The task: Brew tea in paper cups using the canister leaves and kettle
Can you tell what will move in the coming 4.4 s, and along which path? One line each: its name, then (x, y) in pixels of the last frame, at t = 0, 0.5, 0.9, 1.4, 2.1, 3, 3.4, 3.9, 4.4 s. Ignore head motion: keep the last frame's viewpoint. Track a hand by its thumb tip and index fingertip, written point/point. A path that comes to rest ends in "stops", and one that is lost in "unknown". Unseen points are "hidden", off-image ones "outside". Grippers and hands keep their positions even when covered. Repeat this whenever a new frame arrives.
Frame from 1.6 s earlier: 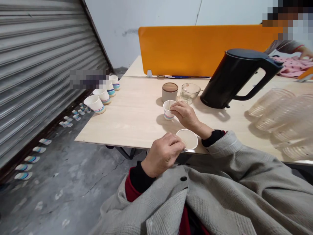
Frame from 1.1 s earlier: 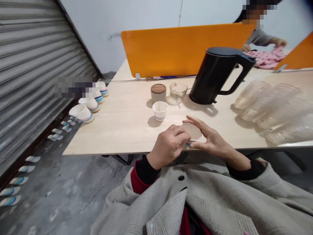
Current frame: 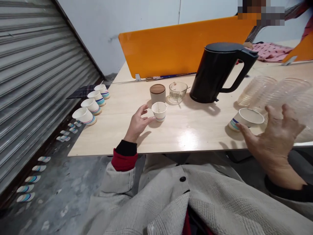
left hand: (156, 117)/(149, 104) (166, 120)/(161, 108) (167, 124)/(162, 108) (155, 124)/(151, 115) stops
right hand: (234, 123)/(261, 104) (182, 125)/(183, 114) (172, 123)/(172, 111) (168, 124)/(170, 114) stops

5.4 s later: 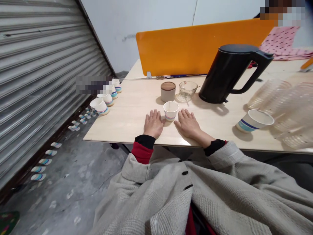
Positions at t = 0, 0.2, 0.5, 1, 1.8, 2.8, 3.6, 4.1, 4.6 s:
small golden spoon: (196, 88) (196, 88) (196, 88) (196, 88) (192, 91) (179, 101) (175, 108) (173, 108) (171, 107)

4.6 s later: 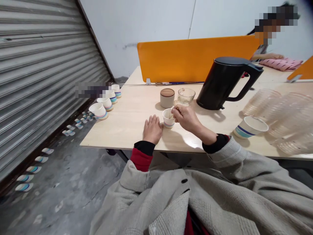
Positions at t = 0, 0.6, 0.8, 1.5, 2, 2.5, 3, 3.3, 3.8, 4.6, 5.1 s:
small golden spoon: (171, 114) (191, 94) (193, 90) (193, 95) stops
right hand: (173, 110)/(173, 116) (204, 86)/(200, 92) (200, 85)/(197, 88) (188, 113)/(188, 106) (177, 129)/(180, 120) stops

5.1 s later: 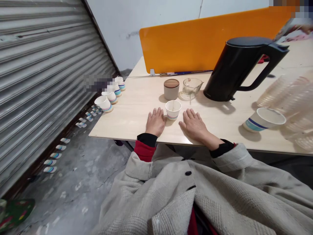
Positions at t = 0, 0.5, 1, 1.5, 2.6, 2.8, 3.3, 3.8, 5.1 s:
white paper cup with thin stripes: (173, 110) (173, 110) (173, 110) (173, 110) (117, 114) (92, 117) (97, 114) stops
left hand: (166, 117)/(162, 110) (166, 117)/(163, 110) (166, 117)/(162, 110) (165, 117)/(163, 110) (125, 113)/(116, 110) (98, 115)/(89, 114) (103, 114)/(95, 111) (103, 117)/(89, 112) (149, 123)/(146, 117)
right hand: (180, 122)/(184, 113) (180, 122)/(184, 112) (180, 122)/(184, 113) (180, 122)/(184, 112) (180, 122)/(184, 114) (179, 122)/(184, 114) (179, 123)/(185, 115) (179, 123)/(184, 116) (195, 137)/(191, 126)

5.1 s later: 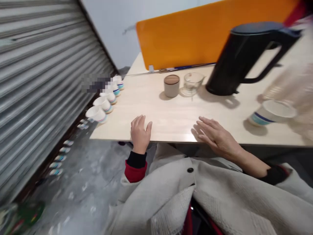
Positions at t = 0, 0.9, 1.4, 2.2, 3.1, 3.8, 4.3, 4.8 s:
paper cup with blue and teal bands: (270, 114) (242, 107) (174, 107) stops
beige ceramic tea canister: (172, 87) (172, 87) (172, 87) (172, 87) (170, 89) (194, 85) (172, 128) (171, 127)
round wooden lid: (172, 80) (172, 80) (172, 80) (172, 80) (169, 81) (205, 71) (173, 124) (171, 122)
left hand: (151, 122)/(147, 117) (173, 124)/(171, 118) (169, 122)/(168, 116) (169, 122)/(168, 117) (173, 125)/(170, 119) (157, 120)/(158, 117) (175, 138)/(165, 120) (181, 133)/(167, 115)
right hand: (200, 135)/(195, 124) (251, 108)/(246, 110) (177, 105)/(176, 108) (200, 83)/(207, 73) (165, 89)/(167, 79) (189, 88)/(193, 60) (166, 134)/(163, 112) (163, 130)/(162, 113)

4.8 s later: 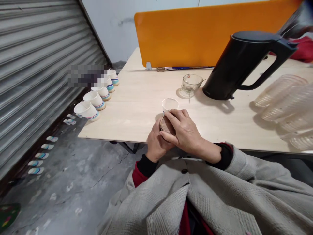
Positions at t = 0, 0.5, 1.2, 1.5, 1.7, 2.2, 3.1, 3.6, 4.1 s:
small golden spoon: (200, 82) (200, 82) (196, 84) (198, 81) (195, 83) (200, 77) (181, 128) (181, 130) (179, 139)
beige ceramic tea canister: (167, 129) (171, 129) (172, 130) (172, 129) (172, 129) (172, 128) (174, 134) (176, 136) (175, 137)
round wooden lid: (168, 125) (204, 111) (205, 115) stops
left hand: (177, 136)/(164, 116) (179, 139)/(163, 117) (180, 140)/(163, 117) (180, 140)/(162, 118) (180, 140)/(163, 118) (180, 140)/(163, 117) (182, 146)/(164, 121) (182, 147)/(166, 123) (183, 150)/(166, 124)
right hand: (159, 132)/(159, 114) (194, 114)/(198, 102) (197, 80)/(196, 85) (200, 78)/(198, 83) (196, 81)/(196, 85) (210, 70)/(209, 75) (196, 130)/(189, 135) (193, 136)/(190, 143) (188, 142)/(185, 148)

